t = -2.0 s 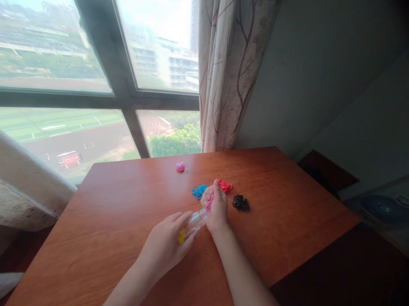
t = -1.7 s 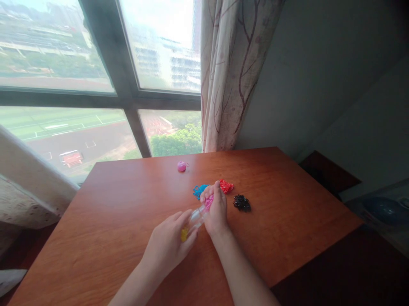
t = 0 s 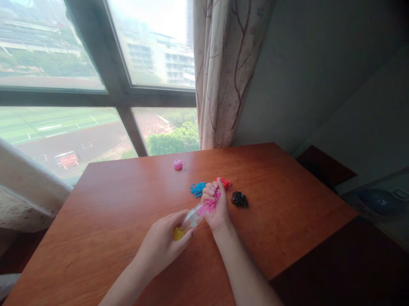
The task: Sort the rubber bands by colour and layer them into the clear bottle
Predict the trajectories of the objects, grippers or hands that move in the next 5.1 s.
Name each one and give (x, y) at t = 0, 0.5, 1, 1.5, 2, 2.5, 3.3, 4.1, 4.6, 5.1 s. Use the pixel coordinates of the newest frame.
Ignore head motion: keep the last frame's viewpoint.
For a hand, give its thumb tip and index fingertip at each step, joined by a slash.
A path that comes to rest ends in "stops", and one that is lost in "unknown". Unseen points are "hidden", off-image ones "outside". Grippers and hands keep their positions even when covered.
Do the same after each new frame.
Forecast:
bunch of pink rubber bands: (210, 204) (205, 205) (203, 209) (201, 207) (202, 205) (202, 211) (200, 206) (197, 207) (200, 207) (203, 207)
right hand: (217, 176)/(218, 190) (209, 176)/(209, 191) (202, 179)/(202, 194) (210, 178)/(208, 194) (212, 178)/(207, 191) (204, 178)/(204, 194) (209, 178)/(206, 194) (200, 192)/(201, 193) (203, 191)/(205, 191) (212, 177)/(207, 190)

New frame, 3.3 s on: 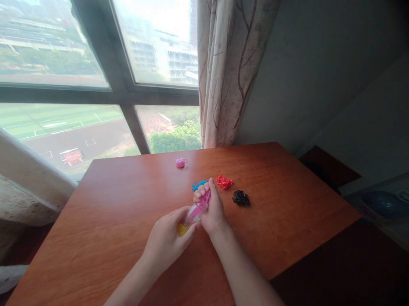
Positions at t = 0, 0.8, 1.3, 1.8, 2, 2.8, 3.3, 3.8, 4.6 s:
left hand: (195, 223)/(196, 220) (194, 221)/(195, 218) (193, 222)/(197, 217) (190, 227)/(193, 224) (188, 230)/(193, 227) (194, 221)/(195, 217) (193, 223)/(195, 217) (195, 227)/(197, 223) (195, 221)/(195, 221)
right hand: (211, 176)/(208, 192) (203, 189)/(204, 191) (205, 189)/(207, 189) (215, 175)/(209, 188) (211, 176)/(207, 191) (205, 191)/(208, 184) (201, 200)/(202, 192) (219, 176)/(212, 179) (209, 188)/(209, 175)

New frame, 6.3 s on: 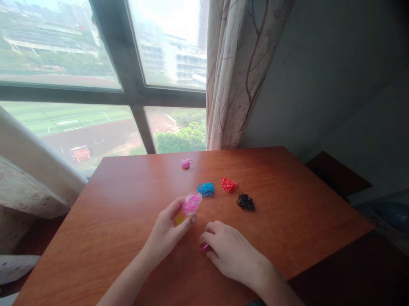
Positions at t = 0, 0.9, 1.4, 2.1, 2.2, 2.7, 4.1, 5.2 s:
clear plastic bottle: (189, 208) (193, 215) (194, 218) (193, 215) (192, 215) (190, 209) (211, 211) (207, 212)
bunch of pink rubber bands: (191, 205) (197, 212) (192, 218) (188, 218) (188, 217) (186, 213) (205, 215) (202, 215)
bunch of black rubber bands: (246, 202) (246, 202) (246, 202) (246, 202) (246, 202) (242, 200) (243, 184) (242, 188)
left hand: (194, 216)/(194, 201) (197, 222)/(200, 207) (195, 225)/(203, 209) (195, 220)/(199, 207) (195, 219)/(198, 206) (195, 214)/(195, 199) (214, 216)/(216, 203) (211, 217)/(215, 207)
right hand: (211, 249)/(203, 252) (219, 220)/(204, 211) (220, 227)/(198, 213) (244, 196)/(238, 194) (245, 192)/(246, 188) (233, 195)/(241, 196) (236, 169)/(235, 178) (230, 173)/(229, 181)

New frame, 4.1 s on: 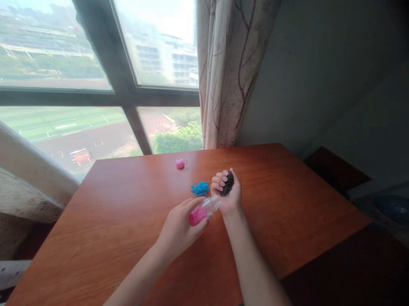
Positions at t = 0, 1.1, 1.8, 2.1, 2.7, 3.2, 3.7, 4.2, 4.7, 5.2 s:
clear plastic bottle: (204, 211) (200, 212) (201, 208) (198, 208) (198, 214) (195, 207) (193, 207) (193, 206) (194, 206) (195, 209)
bunch of pink rubber bands: (198, 215) (194, 216) (194, 214) (193, 214) (193, 218) (190, 212) (188, 213) (187, 211) (188, 212) (189, 214)
bunch of black rubber bands: (228, 184) (226, 188) (220, 188) (213, 190) (210, 195) (205, 189) (199, 193) (199, 190) (198, 192) (199, 196)
left hand: (207, 216)/(210, 203) (204, 218)/(208, 207) (205, 214)/(208, 202) (203, 212)/(206, 201) (203, 217)/(207, 205) (203, 210)/(204, 200) (201, 211)/(202, 201) (200, 209)/(201, 198) (200, 211)/(202, 198) (199, 213)/(202, 201)
right hand: (229, 168)/(229, 176) (223, 172)/(222, 180) (225, 171)/(219, 183) (225, 173)/(216, 185) (218, 172)/(213, 189) (217, 178)/(210, 189) (206, 186)/(202, 178) (210, 182)/(205, 184) (208, 183)/(206, 177) (206, 193)/(207, 189)

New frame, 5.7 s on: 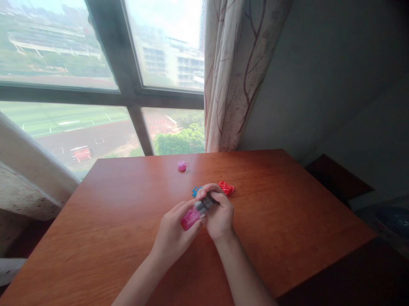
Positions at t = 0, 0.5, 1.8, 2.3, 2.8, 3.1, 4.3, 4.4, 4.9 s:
clear plastic bottle: (196, 213) (198, 216) (197, 219) (195, 214) (194, 212) (181, 205) (193, 217) stops
bunch of pink rubber bands: (190, 219) (192, 222) (191, 224) (189, 220) (188, 218) (177, 212) (187, 221) stops
bunch of black rubber bands: (207, 202) (211, 202) (207, 212) (201, 207) (201, 205) (185, 197) (199, 213) (199, 213) (197, 216)
left hand: (200, 219)/(203, 205) (200, 221)/(206, 208) (197, 226)/(205, 209) (199, 219)/(202, 205) (203, 220)/(202, 204) (189, 212)/(188, 195) (196, 222)/(203, 206) (196, 223)/(203, 206) (193, 224)/(204, 205)
right hand: (213, 194)/(208, 194) (219, 184)/(216, 175) (223, 180)/(208, 184) (214, 193)/(199, 178) (229, 185)/(214, 171) (209, 243)/(201, 238) (219, 223)/(203, 213) (219, 225)/(203, 213) (218, 243)/(202, 218)

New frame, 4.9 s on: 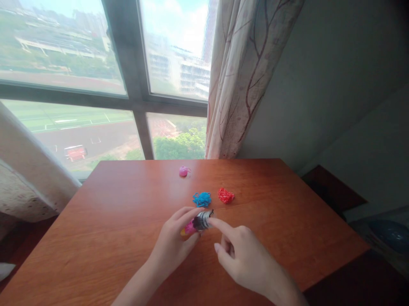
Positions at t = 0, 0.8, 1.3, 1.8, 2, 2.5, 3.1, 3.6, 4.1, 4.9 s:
clear plastic bottle: (197, 224) (197, 224) (195, 220) (170, 202) (173, 204) (175, 207) (179, 208) (181, 210) (183, 211) (191, 219)
bunch of pink rubber bands: (190, 229) (187, 228) (183, 226) (161, 212) (163, 214) (166, 216) (169, 217) (171, 219) (173, 220) (180, 227)
bunch of black rubber bands: (200, 222) (197, 225) (193, 221) (168, 204) (171, 205) (174, 207) (178, 209) (179, 211) (181, 212) (189, 221)
bunch of blue rubber bands: (203, 200) (203, 200) (203, 200) (203, 200) (197, 199) (203, 193) (210, 186) (210, 193) (210, 199) (218, 196)
left hand: (196, 229)/(207, 210) (193, 231)/(206, 213) (192, 225)/(202, 209) (179, 205)/(176, 193) (181, 207)/(178, 195) (184, 209)/(182, 197) (186, 211)/(185, 199) (187, 214)/(187, 200) (188, 216)/(190, 202) (192, 226)/(198, 215)
right hand: (220, 249)/(206, 224) (225, 261)/(205, 231) (221, 243)/(207, 219) (191, 203)/(198, 191) (187, 201)/(196, 192) (192, 196)/(193, 197) (201, 180)/(201, 191) (203, 198)/(203, 201) (202, 194)/(206, 202) (220, 180)/(217, 191)

